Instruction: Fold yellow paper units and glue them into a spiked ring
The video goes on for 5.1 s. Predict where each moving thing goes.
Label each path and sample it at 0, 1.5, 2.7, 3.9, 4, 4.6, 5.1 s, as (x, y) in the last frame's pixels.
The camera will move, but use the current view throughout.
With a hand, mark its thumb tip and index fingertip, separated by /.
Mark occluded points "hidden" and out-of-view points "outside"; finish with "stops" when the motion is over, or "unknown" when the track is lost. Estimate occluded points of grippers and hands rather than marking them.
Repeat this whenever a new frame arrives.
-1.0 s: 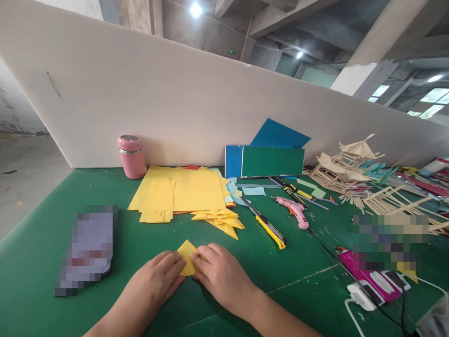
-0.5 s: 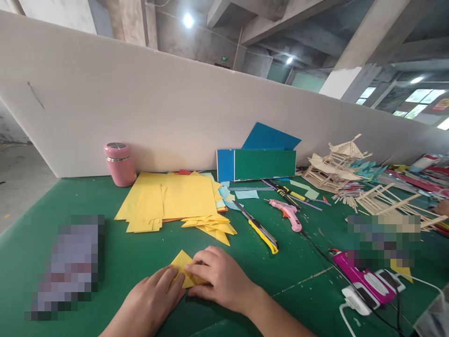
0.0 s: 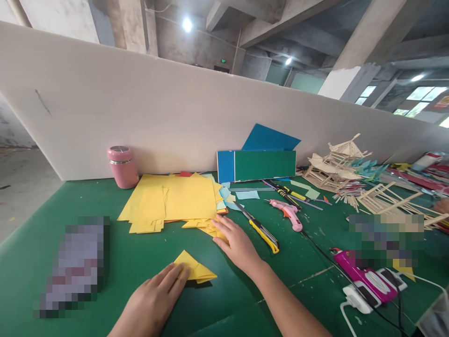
folded yellow paper unit: (189, 269) (180, 266) (181, 270) stops
bunch of folded yellow paper units: (206, 227) (207, 226) (210, 235) (203, 216) (204, 215) (205, 225) (204, 223)
left hand: (165, 287)/(191, 270) (177, 274)/(184, 273) (176, 274)/(183, 269) (176, 274)/(179, 270) (176, 274)/(181, 265) (176, 274)/(182, 269) (175, 274)/(178, 286)
right hand: (215, 237)/(208, 221) (221, 210)/(216, 215) (224, 241)/(218, 224) (216, 219)/(205, 200) (217, 220)/(205, 201) (207, 241)/(199, 226) (219, 230)/(207, 226)

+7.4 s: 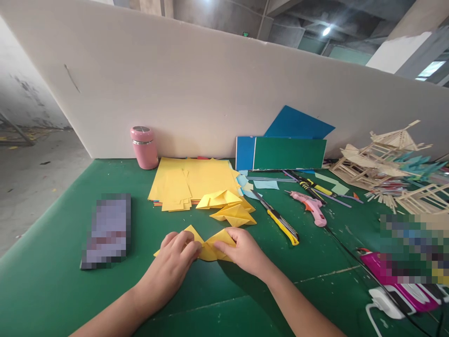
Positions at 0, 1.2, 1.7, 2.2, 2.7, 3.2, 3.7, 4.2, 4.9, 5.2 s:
pink hot glue gun: (311, 206) (311, 206) (311, 206) (309, 196) (310, 199) (258, 213) (232, 220) (228, 223) (225, 225) (225, 225)
left hand: (193, 248)/(197, 256) (202, 258)/(199, 253) (204, 256)/(206, 265) (204, 250)/(204, 263) (201, 250)/(208, 248) (199, 250)/(201, 245) (198, 249)/(193, 256) (199, 255)/(195, 260) (201, 254)/(200, 257) (202, 256)/(200, 257)
right hand: (212, 241)/(215, 245) (214, 243)/(214, 248) (214, 245)/(214, 248) (300, 195)/(301, 195) (312, 207)/(309, 207) (257, 232)/(255, 224) (226, 231)/(222, 227) (223, 233)/(218, 227) (220, 237)/(216, 232) (219, 239)/(215, 232)

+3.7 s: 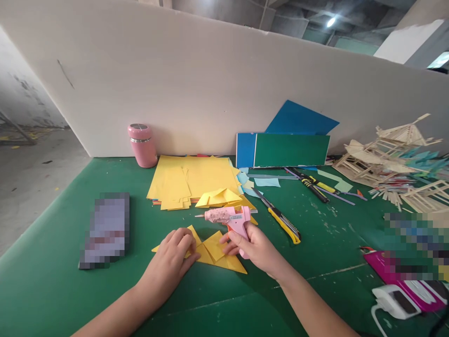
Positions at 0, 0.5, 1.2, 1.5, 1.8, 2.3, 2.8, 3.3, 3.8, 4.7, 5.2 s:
pink hot glue gun: (232, 219) (228, 222) (225, 224) (225, 224) (224, 226) (224, 226) (227, 229) (230, 237) (231, 243) (230, 239) (235, 224)
left hand: (197, 249)/(192, 255) (199, 254)/(194, 259) (201, 254)/(199, 256) (201, 255)/(199, 256) (200, 252)/(200, 258) (192, 246)/(201, 245) (185, 252)/(187, 261) stops
right hand: (226, 231)/(222, 226) (222, 232)/(218, 226) (219, 236)/(216, 231) (218, 239)/(215, 230) (219, 239)/(214, 230) (221, 236)/(214, 230) (222, 243)/(218, 233) (229, 243)/(227, 247) (228, 249)/(221, 247) (227, 244)/(227, 255) (235, 234)/(241, 220)

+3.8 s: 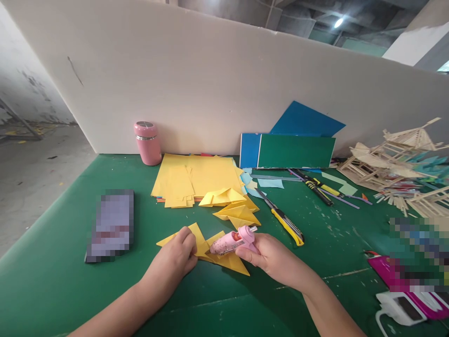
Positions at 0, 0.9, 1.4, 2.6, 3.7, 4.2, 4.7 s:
folded yellow paper unit: (224, 256) (224, 256) (223, 251) (223, 250) (219, 249) stops
pink hot glue gun: (235, 242) (234, 238) (239, 224) (274, 205) (273, 210) stops
left hand: (187, 251)/(192, 257) (188, 251)/(192, 257) (187, 249)/(192, 255) (187, 249)/(192, 255) (200, 252)/(200, 253) (203, 257)/(204, 252) (206, 245)/(205, 256)
right hand: (232, 247)/(225, 245) (231, 243)/(230, 253) (238, 233)/(244, 219) (277, 203)/(289, 194) (217, 258)/(209, 246) (216, 257)/(209, 246) (217, 257)/(211, 251)

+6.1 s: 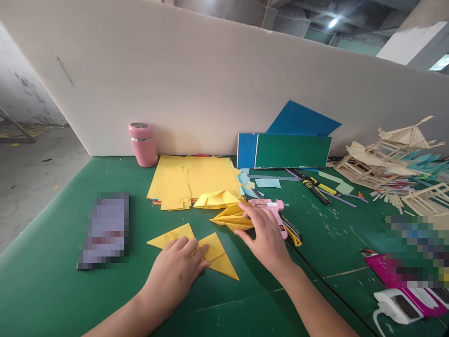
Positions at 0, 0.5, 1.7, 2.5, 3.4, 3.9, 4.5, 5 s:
folded yellow paper unit: (175, 237) (161, 231) stops
folded yellow paper unit: (215, 255) (201, 251) (201, 249) (200, 247) stops
folded yellow paper unit: (234, 220) (227, 233) (240, 260) (232, 271) (229, 272) (229, 271) stops
left hand: (207, 258)/(209, 249) (187, 245)/(199, 247) (199, 251)/(203, 257) (208, 263)/(208, 256) (209, 271)/(205, 262) (210, 273)/(207, 262) (210, 274)/(208, 261) (205, 257)/(207, 265)
right hand: (239, 223)/(235, 204) (235, 234)/(233, 237) (227, 246)/(230, 247) (219, 259)/(211, 255) (219, 258)/(205, 256) (219, 260)/(212, 249) (219, 260)/(214, 249) (233, 235)/(236, 234)

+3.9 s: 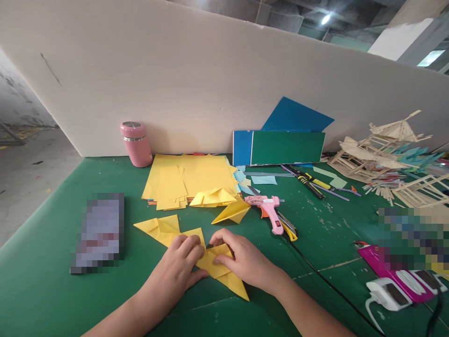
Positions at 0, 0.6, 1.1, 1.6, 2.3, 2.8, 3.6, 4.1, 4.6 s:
folded yellow paper unit: (234, 212) (234, 212) (234, 212) (234, 212) (258, 209) (259, 206) stops
pink hot glue gun: (267, 208) (267, 208) (267, 208) (264, 206) (278, 197) (235, 240) (235, 243) (235, 244) (233, 237)
left hand: (208, 272)/(204, 260) (207, 273)/(205, 260) (202, 255)/(204, 264) (202, 256)/(204, 253) (200, 258)/(196, 262) stops
right hand: (216, 258)/(209, 248) (216, 258)/(211, 248) (229, 233)/(232, 231) (267, 218)/(269, 214) (272, 212)/(275, 212) (234, 256)/(236, 250) (232, 256)/(236, 250) (232, 256)/(236, 252) (233, 247)/(232, 232)

